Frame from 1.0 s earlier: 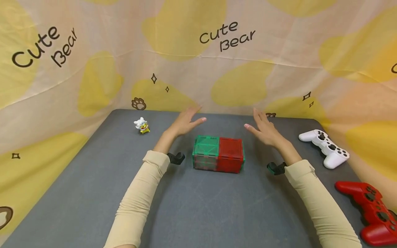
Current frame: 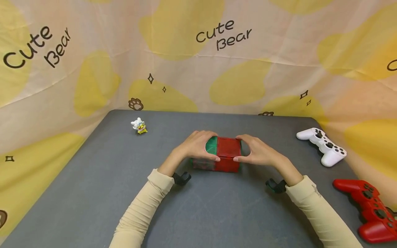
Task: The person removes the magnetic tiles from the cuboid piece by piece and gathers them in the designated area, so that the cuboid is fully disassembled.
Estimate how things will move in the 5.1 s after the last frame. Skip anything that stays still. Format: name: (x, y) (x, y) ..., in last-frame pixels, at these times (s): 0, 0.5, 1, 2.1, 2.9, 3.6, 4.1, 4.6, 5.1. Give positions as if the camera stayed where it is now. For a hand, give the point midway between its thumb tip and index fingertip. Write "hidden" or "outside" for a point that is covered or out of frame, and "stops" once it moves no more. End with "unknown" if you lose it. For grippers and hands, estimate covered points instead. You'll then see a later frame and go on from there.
red square magnetic tile: (229, 147) (230, 144) (229, 132) (234, 121) stops
green square magnetic tile: (241, 154) (241, 154) (241, 154) (241, 154) (241, 154) (241, 154) (241, 154) (241, 154) (247, 160)
right hand: (233, 148) (233, 145) (235, 134) (241, 120) (241, 121) (246, 117) (241, 133) (238, 146) (250, 156)

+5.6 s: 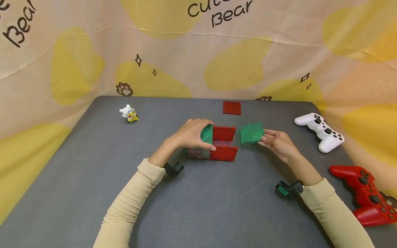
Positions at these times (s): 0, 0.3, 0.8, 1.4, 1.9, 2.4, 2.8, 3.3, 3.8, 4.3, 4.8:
green square magnetic tile: (252, 133) (259, 111) (257, 107) stops
right hand: (260, 134) (266, 113) (265, 110) (261, 110) (263, 111) (264, 111) (261, 106) (248, 119) (232, 148) (228, 158) (230, 155)

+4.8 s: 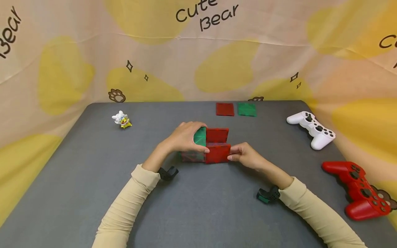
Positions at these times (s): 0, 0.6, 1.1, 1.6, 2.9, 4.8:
red square magnetic tile: (218, 154) (241, 125) (259, 106) (251, 118) hidden (268, 111)
red square magnetic tile: (217, 135) (217, 135) (217, 135) (217, 135) (217, 135) (223, 128)
right hand: (223, 157) (245, 129) (265, 111) (263, 114) unknown

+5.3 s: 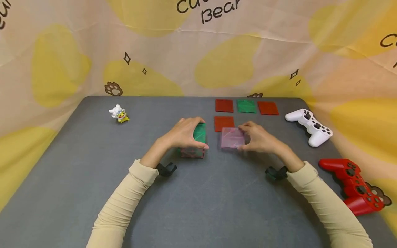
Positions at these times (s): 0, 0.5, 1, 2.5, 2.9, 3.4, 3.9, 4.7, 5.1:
pink square magnetic tile: (233, 138) (251, 124) stops
green square magnetic tile: (200, 133) (200, 133) (191, 133) hidden (273, 128) stops
pink square magnetic tile: (193, 153) (193, 153) (193, 153) (193, 153) (194, 153) (225, 141) (226, 149) stops
blue square magnetic tile: hidden hidden hidden (195, 133) (195, 133) (195, 133) (195, 133) (208, 115) (259, 148)
left hand: (204, 134) (198, 132) (186, 133) (184, 135) (184, 136) (185, 136) (185, 135) (181, 137) (180, 137)
right hand: (237, 137) (255, 125) (204, 132) (245, 123) (197, 147) (229, 133) (229, 140) (218, 112) (264, 140)

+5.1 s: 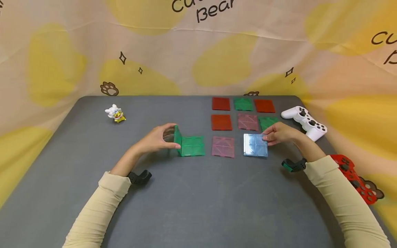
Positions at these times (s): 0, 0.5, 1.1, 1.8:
green square magnetic tile: (193, 146) (193, 146) (196, 132) hidden
green square magnetic tile: (178, 140) (175, 141) (174, 132) hidden
left hand: (176, 135) (168, 139) (164, 134) unknown
right hand: (261, 138) (226, 135) (202, 130) unknown

